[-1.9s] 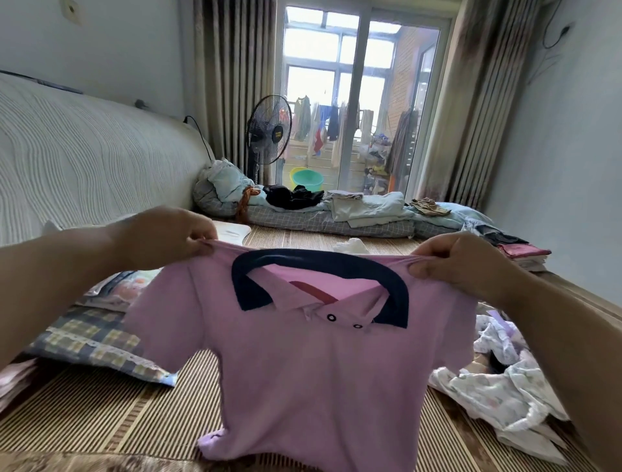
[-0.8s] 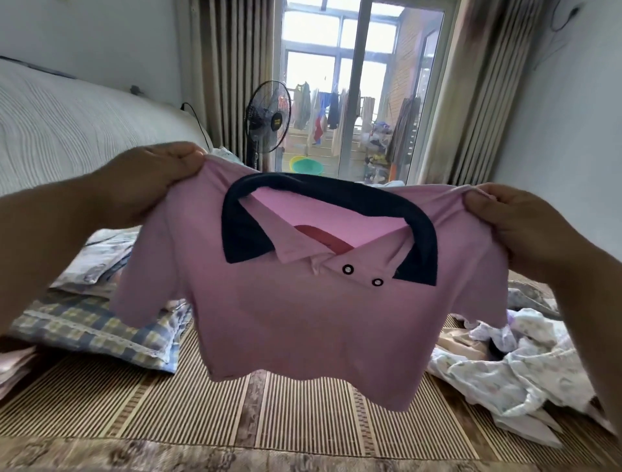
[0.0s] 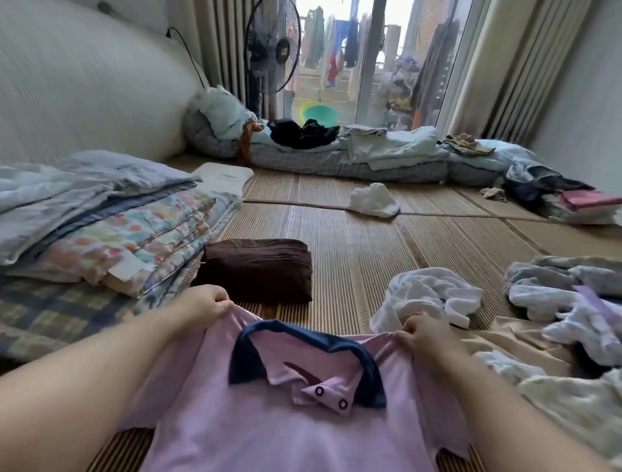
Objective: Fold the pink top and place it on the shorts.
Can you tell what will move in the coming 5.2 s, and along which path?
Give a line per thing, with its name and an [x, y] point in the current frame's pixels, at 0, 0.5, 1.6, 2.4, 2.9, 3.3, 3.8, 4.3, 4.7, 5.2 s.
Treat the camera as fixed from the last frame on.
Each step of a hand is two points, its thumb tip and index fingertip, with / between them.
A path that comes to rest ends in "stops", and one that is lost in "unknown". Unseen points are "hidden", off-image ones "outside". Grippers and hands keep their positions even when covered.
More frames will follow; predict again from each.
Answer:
pink polo top with navy collar: [296, 423] [290, 432] [295, 429] [293, 448] [290, 456] [295, 461] [297, 438] [306, 365] [304, 408] [296, 401]
white vest: [428, 297] [422, 279] [424, 287] stops
left hand: [232, 301]/[227, 311] [238, 322]/[231, 327] [279, 313]/[265, 326] [180, 331]/[182, 328] [193, 370]/[195, 378] [245, 356]/[247, 346] [236, 330]/[240, 339] [248, 254]/[244, 252] [193, 391]/[199, 386] [195, 450]/[213, 436]
right hand: [391, 330]/[400, 342] [385, 298]/[395, 283] [382, 345]/[401, 354] [432, 349]/[428, 325] [359, 412]/[364, 375] [357, 413]/[366, 372] [360, 354]/[367, 353] [384, 272]/[380, 263] [423, 416]/[409, 417] [363, 432]/[363, 419]

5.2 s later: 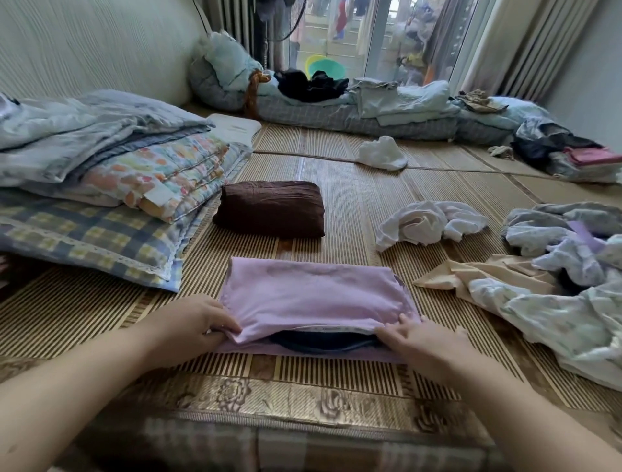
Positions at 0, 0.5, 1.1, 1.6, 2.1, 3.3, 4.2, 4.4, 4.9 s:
pink polo top with navy collar: [316, 304] [308, 307] [320, 332] [347, 338] [380, 316] [366, 313] [320, 256] [284, 193] [276, 200]
left hand: [233, 335]/[247, 327] [288, 347]/[298, 329] [244, 393]/[268, 375] [289, 381]/[304, 366] [327, 335]/[327, 333] [319, 303]/[335, 281] [277, 263]/[284, 223] [249, 201]/[249, 160] [245, 194]/[244, 200]
right hand: [374, 322]/[371, 324] [349, 281]/[339, 264] [363, 466]/[329, 357] [378, 390]/[360, 369] [433, 269]/[399, 276] [386, 312]/[405, 299] [352, 263]/[352, 222] [317, 197]/[319, 158] [292, 204]/[299, 203]

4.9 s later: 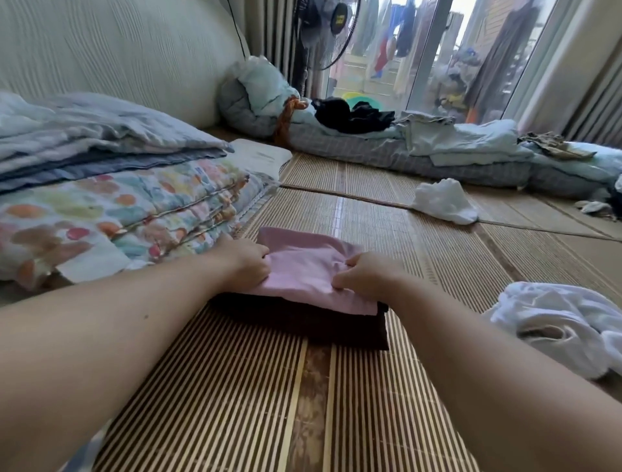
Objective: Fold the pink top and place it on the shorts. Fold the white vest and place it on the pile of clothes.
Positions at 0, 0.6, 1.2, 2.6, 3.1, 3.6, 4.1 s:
white vest: [556, 326] [556, 326] [556, 326] outside outside outside outside
left hand: [259, 255]/[258, 260] [398, 359]/[394, 293] outside unknown
right hand: [332, 279]/[341, 274] [446, 393]/[477, 303] outside unknown

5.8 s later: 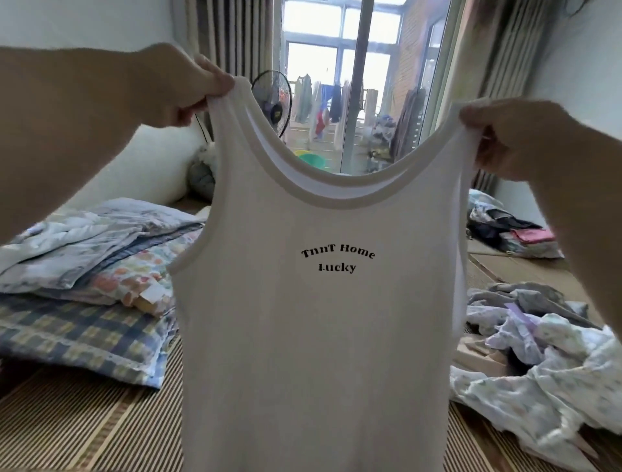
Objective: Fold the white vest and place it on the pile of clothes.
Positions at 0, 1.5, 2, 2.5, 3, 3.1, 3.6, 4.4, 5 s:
white vest: [321, 311] [308, 393] [294, 408] [292, 421] [294, 412] [293, 411] [284, 402] [305, 391] [315, 407]
left hand: [236, 81]/[232, 89] [249, 391]/[249, 382] [234, 439]/[232, 395] [236, 344]/[219, 358] [210, 341]/[207, 328] [207, 334]/[213, 315] [240, 390]/[250, 357] [293, 429]/[276, 395] [253, 464]/[258, 404]
right hand: [451, 116]/[454, 111] [376, 413]/[377, 401] [339, 446]/[336, 413] [354, 350]/[365, 360] [377, 336]/[380, 329] [368, 329]/[371, 315] [321, 397]/[339, 369] [331, 365]/[327, 336] outside/[312, 455]

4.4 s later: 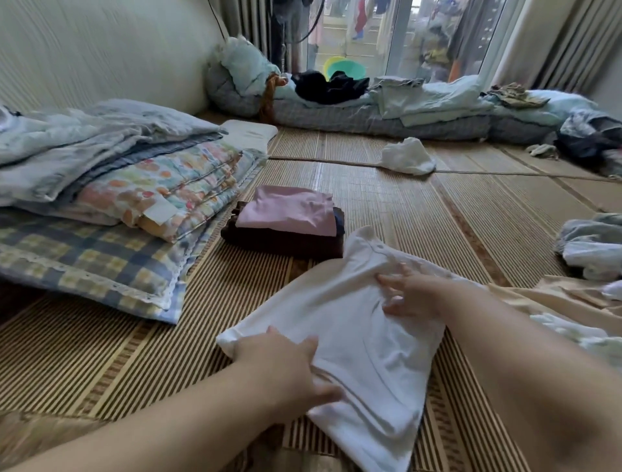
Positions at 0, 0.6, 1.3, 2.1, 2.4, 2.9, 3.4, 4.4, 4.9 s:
white vest: [350, 336] [370, 365] [384, 401] [413, 391] [434, 445] [403, 366] [393, 370] [372, 297] [291, 192]
left hand: [340, 387]/[315, 339] [290, 425]/[293, 350] outside/[274, 466] [276, 428]/[312, 369] [284, 409]/[299, 404] [333, 275]/[337, 282] [348, 318]/[331, 311] [304, 277]/[306, 222] [245, 188]/[241, 157]
right hand: [381, 306]/[375, 271] outside/[364, 420] outside [550, 446]/[504, 443] [604, 452]/[541, 431] [477, 310]/[471, 329] [445, 342]/[464, 311] [451, 282]/[450, 236] [344, 181]/[346, 154]

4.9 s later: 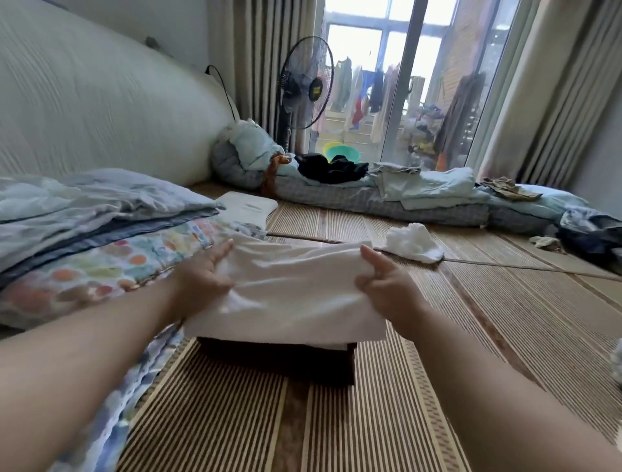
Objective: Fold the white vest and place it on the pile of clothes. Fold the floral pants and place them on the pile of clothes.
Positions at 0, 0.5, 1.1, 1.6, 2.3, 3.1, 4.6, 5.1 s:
white vest: [292, 292] [284, 313] stops
left hand: [234, 286]/[234, 242] [258, 298]/[252, 273] outside outside outside [292, 417]/[301, 404] unknown
right hand: [356, 280]/[358, 247] [338, 309]/[363, 288] outside outside outside outside unknown

